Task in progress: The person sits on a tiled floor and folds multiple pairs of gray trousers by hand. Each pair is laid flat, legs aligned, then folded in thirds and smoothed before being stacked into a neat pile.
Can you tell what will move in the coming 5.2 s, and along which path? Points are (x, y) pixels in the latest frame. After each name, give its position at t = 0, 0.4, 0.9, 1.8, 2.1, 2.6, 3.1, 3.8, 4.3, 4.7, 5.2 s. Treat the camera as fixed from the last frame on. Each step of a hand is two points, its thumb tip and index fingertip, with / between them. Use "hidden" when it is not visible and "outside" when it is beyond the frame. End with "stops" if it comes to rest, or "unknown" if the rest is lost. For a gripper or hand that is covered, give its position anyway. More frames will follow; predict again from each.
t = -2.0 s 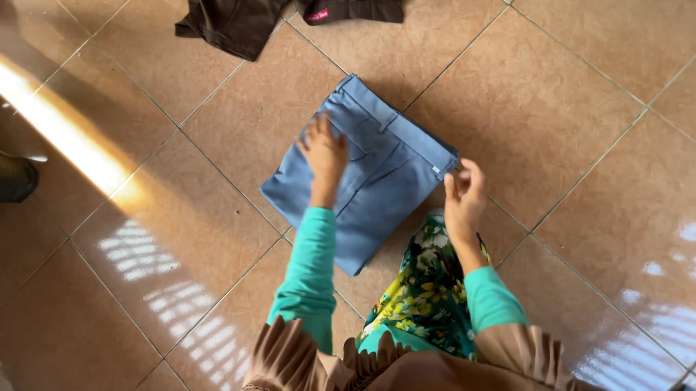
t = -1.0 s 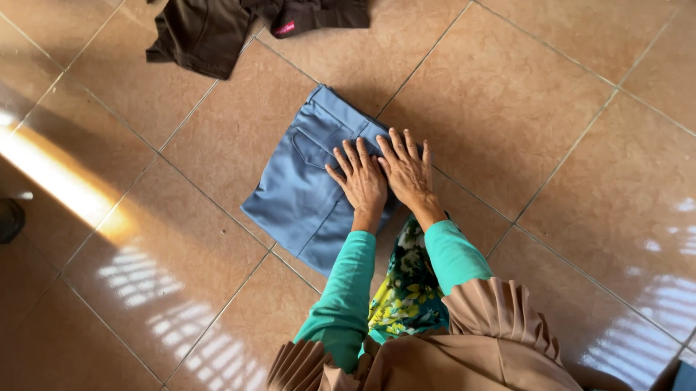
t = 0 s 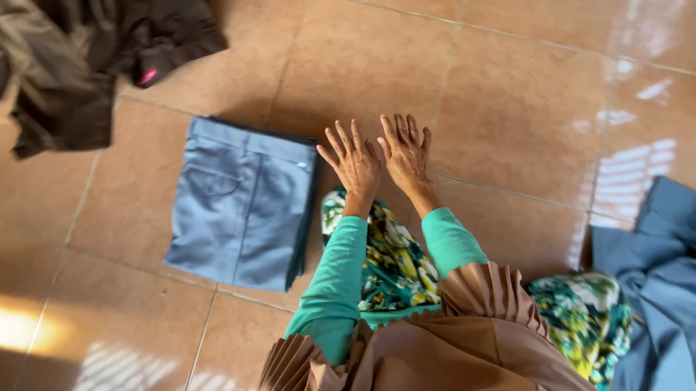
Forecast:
blue-gray trousers: hidden hidden outside outside outside (655, 344) (608, 322) (620, 289) (594, 267) (514, 190) (486, 174)
left hand: (367, 141)/(352, 121) (469, 165)/(462, 142) (550, 196)/(553, 173) outside outside (579, 194)/(588, 171) (666, 276)/(649, 262) (571, 190)/(574, 203) (492, 167)/(478, 179) (359, 133)/(354, 139) (363, 163)/(366, 168)
right hand: (379, 139)/(382, 115) (475, 165)/(489, 146) (565, 203)/(585, 189) outside outside outside outside (568, 236)/(574, 220) (531, 236)/(542, 204) (450, 204)/(438, 177) (440, 196)/(426, 184)

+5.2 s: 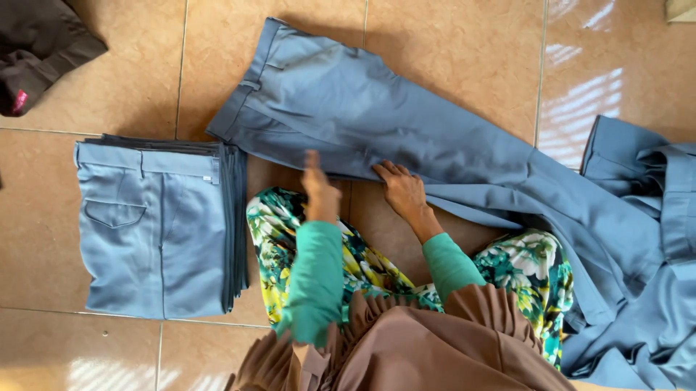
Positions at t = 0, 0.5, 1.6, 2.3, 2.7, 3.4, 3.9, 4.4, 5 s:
blue-gray trousers: (440, 141) (429, 139) (341, 94) (335, 110) (330, 108) (334, 110) (337, 107) (337, 112) (391, 129)
left hand: (305, 154)/(313, 157) (315, 136)/(312, 143) (353, 66)/(356, 78) (296, 150)/(268, 156) (356, 159)/(350, 135) (398, 124)/(404, 102) (422, 137)/(427, 115) (390, 135)/(384, 112) (461, 160)/(452, 146)
right hand: (391, 179)/(374, 167) (441, 198)/(438, 189) (504, 149)/(497, 149) (463, 199)/(459, 184) (464, 182)/(478, 182) (451, 142)/(472, 127) (451, 157)/(470, 143) (475, 181)/(509, 177) (603, 157)/(606, 135)

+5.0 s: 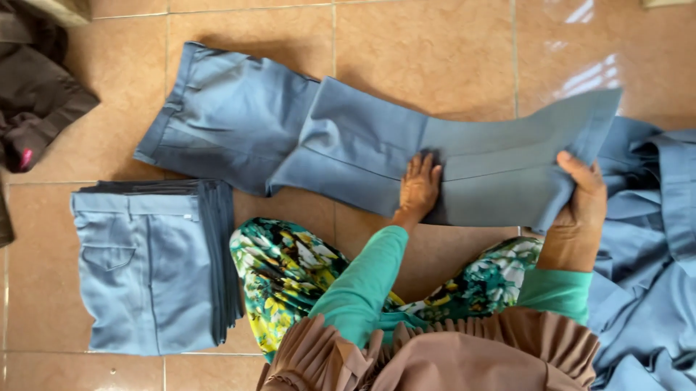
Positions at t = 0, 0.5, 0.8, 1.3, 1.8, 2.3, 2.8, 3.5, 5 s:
blue-gray trousers: (359, 147) (363, 145) (343, 144) (349, 143) (346, 143) (351, 145) (399, 157) (399, 160) (401, 164)
left hand: (438, 169)/(430, 155) (489, 168)/(491, 163) (361, 137)/(379, 142) (371, 150)/(358, 139) (387, 141)/(388, 120) (374, 164)/(368, 142) (437, 196)/(424, 173) (295, 91)/(288, 83) (334, 161)/(330, 148)
right hand: (561, 157)/(564, 134) (500, 137)/(521, 108) (383, 147)/(403, 122) (422, 160)/(422, 149) (469, 148)/(484, 131) (485, 194)/(507, 175) (563, 193)/(569, 171) (378, 130)/(386, 112) (438, 163)/(434, 153)

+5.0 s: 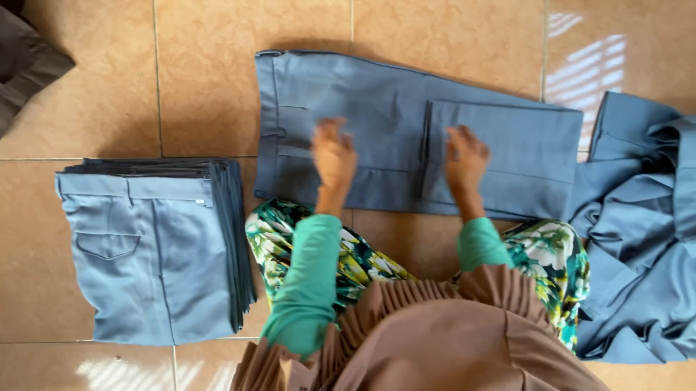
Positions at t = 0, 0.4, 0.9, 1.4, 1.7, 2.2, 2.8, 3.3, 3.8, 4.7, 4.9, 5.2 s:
blue-gray trousers: (413, 139) (408, 137) (453, 142) (430, 153) (412, 153) (406, 150) (406, 157) (411, 155) (408, 153) (408, 146) (407, 148) (400, 162)
left hand: (343, 135)/(341, 120) (436, 206)/(424, 172) (447, 221)/(450, 183) (380, 157)/(393, 152) (360, 161)/(340, 162) (402, 181)/(401, 158) (406, 148)/(408, 125) (367, 109)/(366, 85) (376, 162)/(371, 140) (347, 171)/(317, 157) (352, 176)/(326, 164) (368, 201)/(336, 191)
right hand: (451, 140)/(449, 129) (545, 175)/(574, 163) (644, 166)/(644, 139) (411, 168)/(429, 135) (402, 182)/(407, 161) (401, 174)/(400, 157) (409, 143)/(412, 124) (475, 106)/(494, 89) (450, 172)/(461, 151) (444, 196)/(463, 171) (417, 232)/(441, 188) (422, 229)/(432, 188)

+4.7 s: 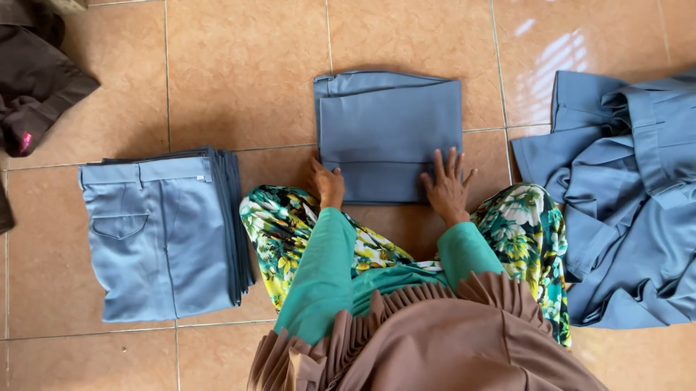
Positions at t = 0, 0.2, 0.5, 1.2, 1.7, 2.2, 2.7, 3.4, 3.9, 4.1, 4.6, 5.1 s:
blue-gray trousers: (388, 138) (388, 140) (380, 146) (369, 134) (383, 131) (383, 140) (383, 145) (382, 134) (384, 132) stops
left hand: (337, 167)/(309, 156) (342, 171)/(318, 164) (346, 170)/(322, 172) (414, 175)/(407, 201) (330, 171)/(311, 174) (432, 206)/(435, 198) (436, 212)/(440, 197) (400, 178)/(404, 167) (314, 178)/(314, 167) (326, 184)/(322, 183) (317, 188)/(318, 190) (320, 171)/(314, 159)
right hand: (422, 175)/(437, 150) (401, 210)/(419, 167) (407, 209)/(411, 169) (402, 179)/(408, 169) (431, 170)/(446, 154) (436, 138)/(443, 128) (440, 105)/(447, 105) (431, 166)/(439, 167) (442, 183)/(454, 188) (448, 199)/(457, 193) (450, 202)/(456, 194) (450, 189)/(458, 183)

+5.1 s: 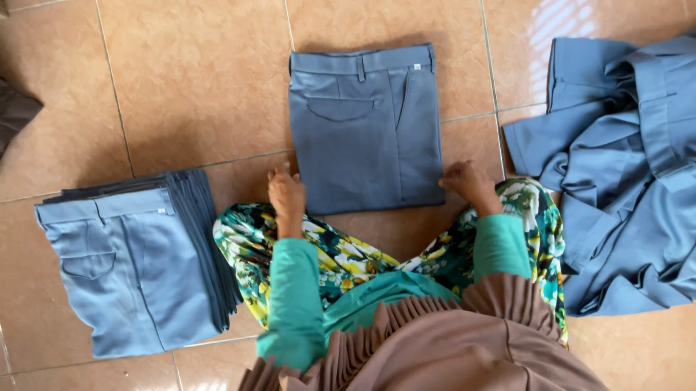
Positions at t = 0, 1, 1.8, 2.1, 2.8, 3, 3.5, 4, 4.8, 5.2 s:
blue-gray trousers: (365, 130) (371, 132) (358, 129) (253, 131) (133, 280) (134, 276) (129, 282) stops
left hand: (296, 177)/(288, 164) (319, 140)/(295, 137) (312, 126)/(297, 131) (199, 129)/(184, 132) (96, 282)/(82, 289) (104, 282)/(59, 296) (139, 236)/(109, 237) (150, 234)/(120, 234) (194, 180)/(162, 168) (226, 174)/(200, 159)
right hand: (437, 182)/(446, 174) (419, 130)/(430, 107) (386, 113)/(401, 103) (299, 134)/(310, 105) (164, 288)/(175, 241) (178, 276)/(190, 242) (120, 236)/(101, 220) (140, 229)/(116, 214) (192, 173)/(175, 145) (225, 167)/(215, 140)

